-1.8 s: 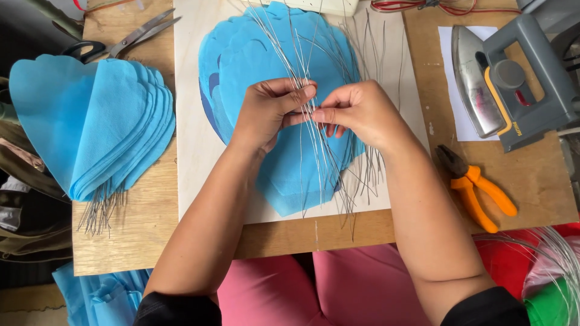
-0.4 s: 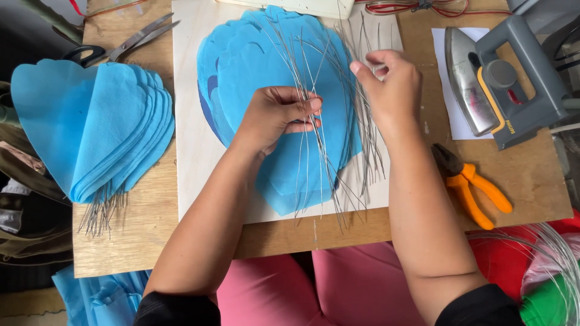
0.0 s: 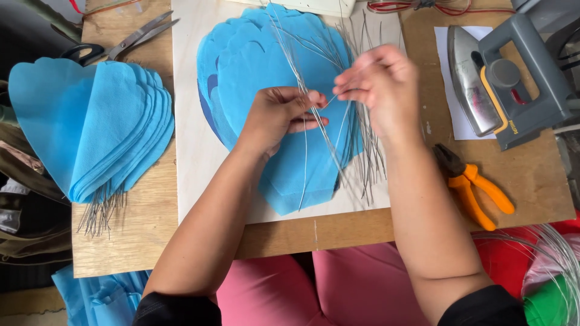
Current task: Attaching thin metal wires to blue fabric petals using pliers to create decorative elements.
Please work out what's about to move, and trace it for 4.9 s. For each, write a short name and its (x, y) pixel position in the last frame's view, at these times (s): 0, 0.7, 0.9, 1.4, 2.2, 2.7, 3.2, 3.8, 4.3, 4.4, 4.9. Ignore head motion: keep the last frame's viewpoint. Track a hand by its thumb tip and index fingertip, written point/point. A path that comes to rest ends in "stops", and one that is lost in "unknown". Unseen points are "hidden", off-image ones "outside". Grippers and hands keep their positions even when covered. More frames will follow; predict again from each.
bundle of thin metal wires: (313, 109) (315, 104) (319, 100) (326, 103) (307, 98) (306, 100) (365, 111) stops
pair of thin metal wires: hidden hidden hidden hidden hidden hidden (300, 95) (298, 90) (296, 89) (297, 90) (272, 87)
left hand: (318, 92)/(322, 101) (322, 99)/(328, 97) (327, 100)/(335, 97) (330, 105)/(331, 103) (312, 91)/(315, 89) (313, 84)/(312, 84) (310, 81)/(309, 80) (308, 80)/(308, 77) (297, 76)/(301, 72) (298, 75)/(301, 72) (268, 53)/(283, 56)
right hand: (361, 62)/(358, 66) (356, 60)/(356, 55) (321, 93)/(320, 86) (331, 86)/(332, 87) (367, 63)/(365, 64) (314, 124)/(316, 126) (339, 78)/(354, 75) (322, 105)/(321, 111) (326, 86)/(337, 81) (299, 114)/(303, 118) (351, 88)/(360, 71)

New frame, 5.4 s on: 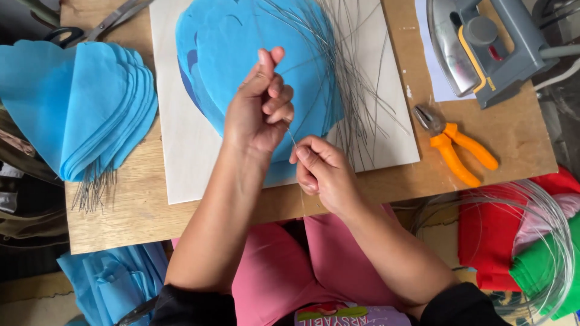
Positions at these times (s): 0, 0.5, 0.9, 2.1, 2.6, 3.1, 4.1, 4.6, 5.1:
pair of thin metal wires: (276, 91) (229, 72) (280, 137) (366, 171) (379, 166) (378, 155) (362, 155) (359, 155) (356, 153)
left hand: (262, 54)/(281, 52) (190, 26)/(213, 20) (270, 111)/(287, 119) (387, 158)/(395, 166) (380, 151)/(392, 163) (381, 151)/(396, 142) (372, 153)/(371, 142) (365, 150)/(363, 137) (362, 145)/(364, 137)
right hand: (299, 150)/(295, 163) (339, 198)/(317, 191) (454, 297)/(453, 285) (369, 194)/(365, 197) (413, 220)/(401, 216) (385, 181)/(377, 183) (376, 191)/(368, 192) (378, 183)/(369, 179) (375, 181)/(366, 176)

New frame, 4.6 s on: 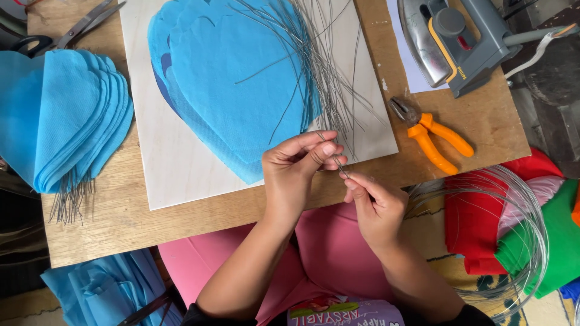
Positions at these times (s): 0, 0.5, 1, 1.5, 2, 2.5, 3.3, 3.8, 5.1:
pair of thin metal wires: (330, 150) (327, 149) (330, 150) (329, 145) (330, 147) (330, 146) (338, 150) (329, 149) (308, 191)
left hand: (334, 145)/(333, 133) (331, 141)/(333, 132) (335, 143)/(337, 137) (336, 137)/(339, 133) (336, 140)/(339, 135) (337, 140)/(336, 132) (363, 156)/(361, 164) (343, 146)/(346, 148) (379, 188)/(384, 189)
right hand: (351, 177)/(342, 173) (348, 175)/(339, 170) (343, 170)/(334, 180) (344, 169)/(334, 180) (344, 168)/(335, 185) (348, 175)/(339, 186) (371, 178)/(363, 180) (376, 184)/(367, 186) (392, 205)/(385, 205)

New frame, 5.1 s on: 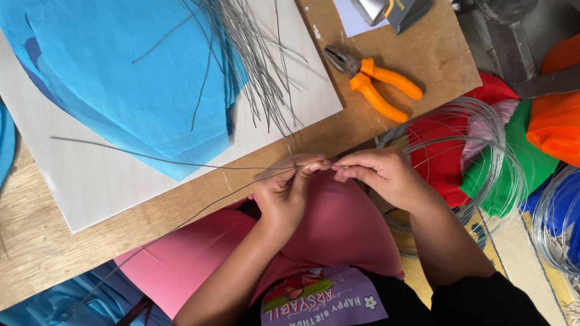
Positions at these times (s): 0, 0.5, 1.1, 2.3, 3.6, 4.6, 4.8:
orange-handled pliers: (365, 76) (365, 76) (367, 77) (371, 211) (372, 201) (374, 191) (381, 196)
pair of thin metal wires: (245, 177) (249, 180) (247, 197) (268, 220) (276, 203) (288, 200) (295, 208)
left hand: (320, 158)/(326, 158) (337, 164)/(338, 166) (321, 177)/(327, 177) (342, 185)/(352, 191) (343, 174)/(352, 175) (343, 165)/(353, 166) (343, 170)/(357, 174)
right hand: (341, 171)/(334, 173) (346, 162)/(338, 167) (362, 99)/(384, 95) (366, 225)/(368, 241) (370, 221)/(354, 216) (380, 209)/(368, 219) (389, 212)/(372, 218)

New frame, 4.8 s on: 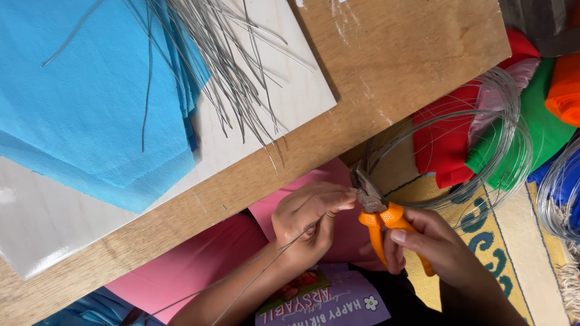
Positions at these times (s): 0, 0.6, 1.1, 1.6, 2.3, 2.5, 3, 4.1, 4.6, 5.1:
orange-handled pliers: (382, 217) (380, 213) (374, 214) (377, 213) (375, 210) (374, 210) (371, 208) (374, 212) (389, 194) (409, 200)
pair of thin metal wires: (276, 254) (261, 235) (290, 255) (299, 255) (297, 258) (299, 260) (299, 260) (305, 248) (231, 260) (126, 295)
left hand: (335, 199)/(353, 204) (342, 197)/(353, 196) (337, 206)/(356, 201) (337, 203)/(358, 199) (338, 199)/(357, 199) (335, 202)/(357, 198) (336, 198)/(356, 196) (353, 202)/(368, 205) (347, 218)/(356, 224) (236, 241)/(245, 239)
right hand: (392, 231)/(372, 233) (388, 227)/(370, 232) (377, 227)/(361, 226) (382, 226)/(369, 237) (379, 223)/(365, 227) (376, 224)/(364, 229) (364, 222)/(361, 213) (351, 228)/(351, 231) (375, 202)/(387, 212) (396, 211)/(418, 206)

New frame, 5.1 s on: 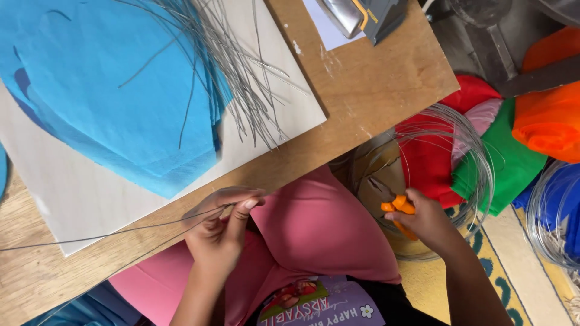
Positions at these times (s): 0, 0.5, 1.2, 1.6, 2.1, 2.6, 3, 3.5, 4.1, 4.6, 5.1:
orange-handled pliers: (396, 206) (383, 190) (501, 186) (390, 103) (368, 83) stops
bundle of thin metal wires: (237, 63) (237, 63) (237, 63) (237, 63) (237, 63) (237, 63) (245, 39) (260, 29) (276, 8) outside outside
pair of thin metal wires: (172, 226) (100, 199) (81, 142) (150, 125) hidden hidden hidden hidden hidden hidden hidden
left hand: (251, 198)/(258, 197) (198, 200)/(213, 205) (201, 197)/(216, 210) (227, 215)/(236, 234) (245, 149)/(248, 163) (159, 58)/(131, 47) (202, 81)/(202, 73) (206, 86)/(208, 82) (202, 82)/(204, 76) (187, 65)/(196, 63) (102, 24)/(101, 6)
right hand: (385, 215)/(405, 211) (384, 188)/(388, 199) (496, 184)/(491, 184) (395, 93)/(405, 111) (257, 77)/(250, 62) (189, 43)/(251, 22) (228, 42)/(256, 26) (260, 35)/(275, 29) (261, 4)/(266, 13) outside outside

